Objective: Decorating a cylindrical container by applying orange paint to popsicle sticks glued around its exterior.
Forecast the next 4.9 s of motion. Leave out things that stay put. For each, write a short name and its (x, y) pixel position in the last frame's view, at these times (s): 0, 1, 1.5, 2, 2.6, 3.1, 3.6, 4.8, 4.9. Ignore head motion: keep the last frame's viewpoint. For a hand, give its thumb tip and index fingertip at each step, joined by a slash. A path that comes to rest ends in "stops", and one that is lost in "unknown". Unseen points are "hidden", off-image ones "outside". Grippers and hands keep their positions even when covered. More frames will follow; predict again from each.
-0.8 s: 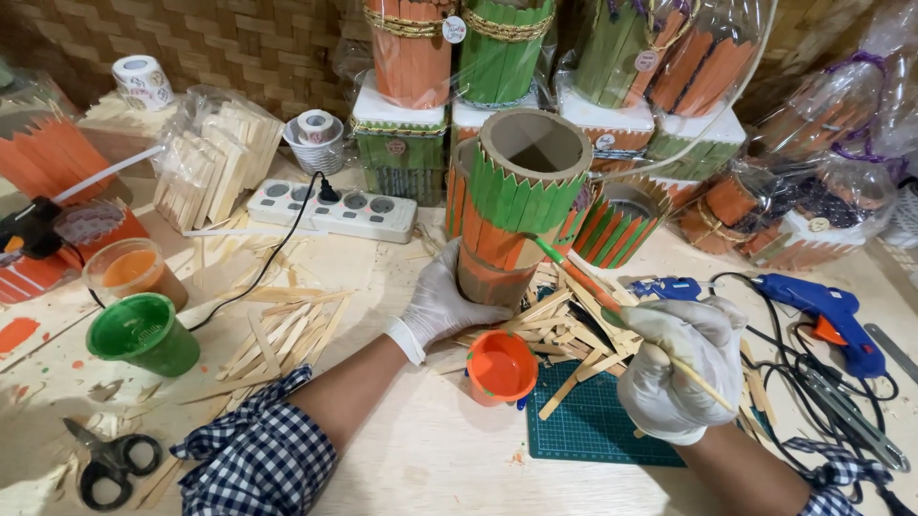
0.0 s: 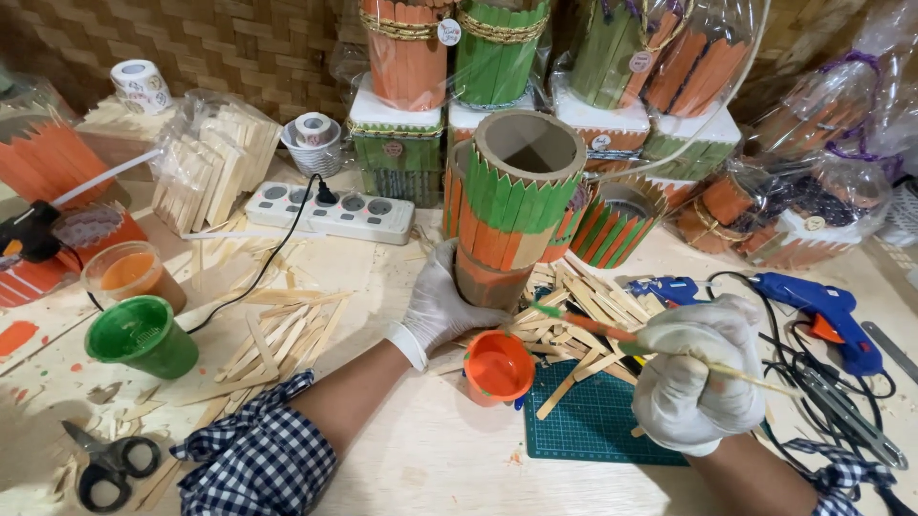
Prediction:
paintbrush with paint-stained wooden handle: (641, 343) (562, 346) (557, 343) (555, 343) (604, 323) (628, 305) (622, 313) stops
right hand: (688, 354)/(661, 349) (581, 337)/(568, 341) (572, 336)/(561, 344) (568, 334)/(557, 345) (639, 311)/(636, 309) (667, 313)/(693, 321) (658, 326)/(681, 327) (647, 324)/(666, 335) (648, 326)/(660, 339)

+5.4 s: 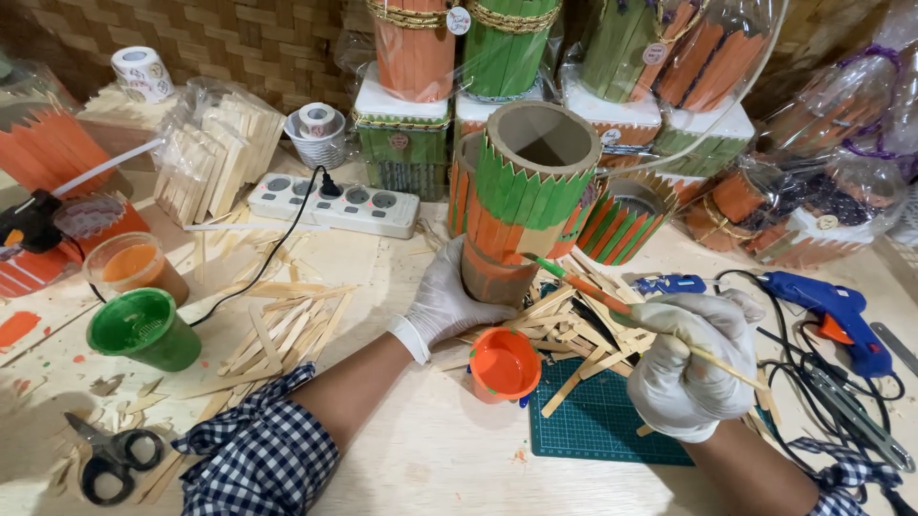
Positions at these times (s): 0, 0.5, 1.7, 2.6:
right hand: (676, 336)/(656, 322) (663, 343)/(643, 336) (658, 355)/(660, 360) (659, 355)/(661, 353)

